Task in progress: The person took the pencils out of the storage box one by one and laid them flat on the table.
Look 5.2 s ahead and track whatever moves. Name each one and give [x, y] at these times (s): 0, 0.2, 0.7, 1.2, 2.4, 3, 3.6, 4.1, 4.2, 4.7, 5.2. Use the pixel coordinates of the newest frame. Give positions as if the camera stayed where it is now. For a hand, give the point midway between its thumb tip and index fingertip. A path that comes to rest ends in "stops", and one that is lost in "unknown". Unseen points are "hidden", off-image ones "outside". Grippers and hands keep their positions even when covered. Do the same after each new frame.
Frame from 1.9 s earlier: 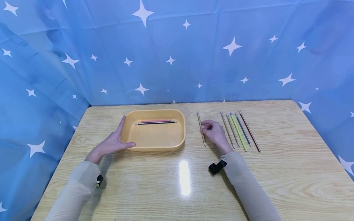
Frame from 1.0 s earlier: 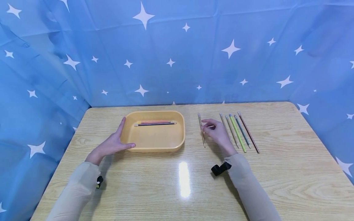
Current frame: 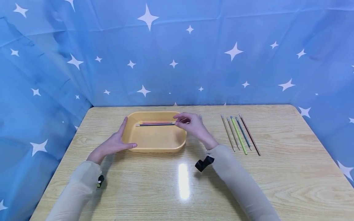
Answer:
dark blue pencil: [157, 125] [157, 125] [157, 125] [157, 125] [156, 132] [155, 134] [154, 130] [159, 125] [161, 124] [176, 121] [196, 123]
right hand: [179, 121] [173, 122] [163, 125] [160, 127] [162, 132] [161, 134] [160, 132] [165, 128] [168, 127] [183, 124] [202, 125]

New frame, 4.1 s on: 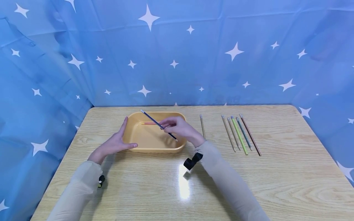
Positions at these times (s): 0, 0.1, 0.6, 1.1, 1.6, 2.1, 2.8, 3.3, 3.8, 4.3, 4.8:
dark blue pencil: [159, 125] [161, 124] [177, 121] [196, 123] [209, 128] stops
right hand: [166, 128] [168, 127] [184, 124] [203, 125] [215, 130] [216, 132] [216, 134] [216, 132] [209, 122] [191, 119] [176, 119]

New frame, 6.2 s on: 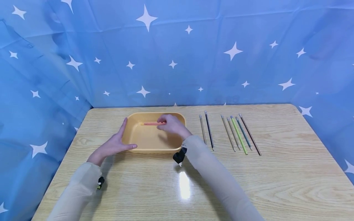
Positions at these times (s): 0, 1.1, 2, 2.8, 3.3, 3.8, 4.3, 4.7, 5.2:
pink pencil: [157, 123] [156, 127] [155, 129] [152, 128] [153, 124] [161, 120] [180, 119] [199, 121] [214, 127]
right hand: [161, 125] [163, 128] [166, 129] [161, 130] [160, 128] [167, 123] [186, 122] [206, 123] [220, 129]

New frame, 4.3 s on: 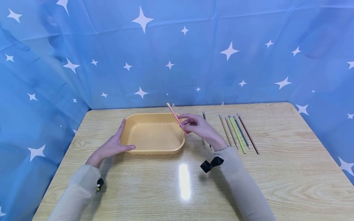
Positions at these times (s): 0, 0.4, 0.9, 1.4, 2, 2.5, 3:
pink pencil: [178, 119] [197, 121] [212, 127] [214, 130] stops
right hand: [184, 122] [203, 123] [218, 129] [220, 132] [219, 132] [221, 130] [224, 128]

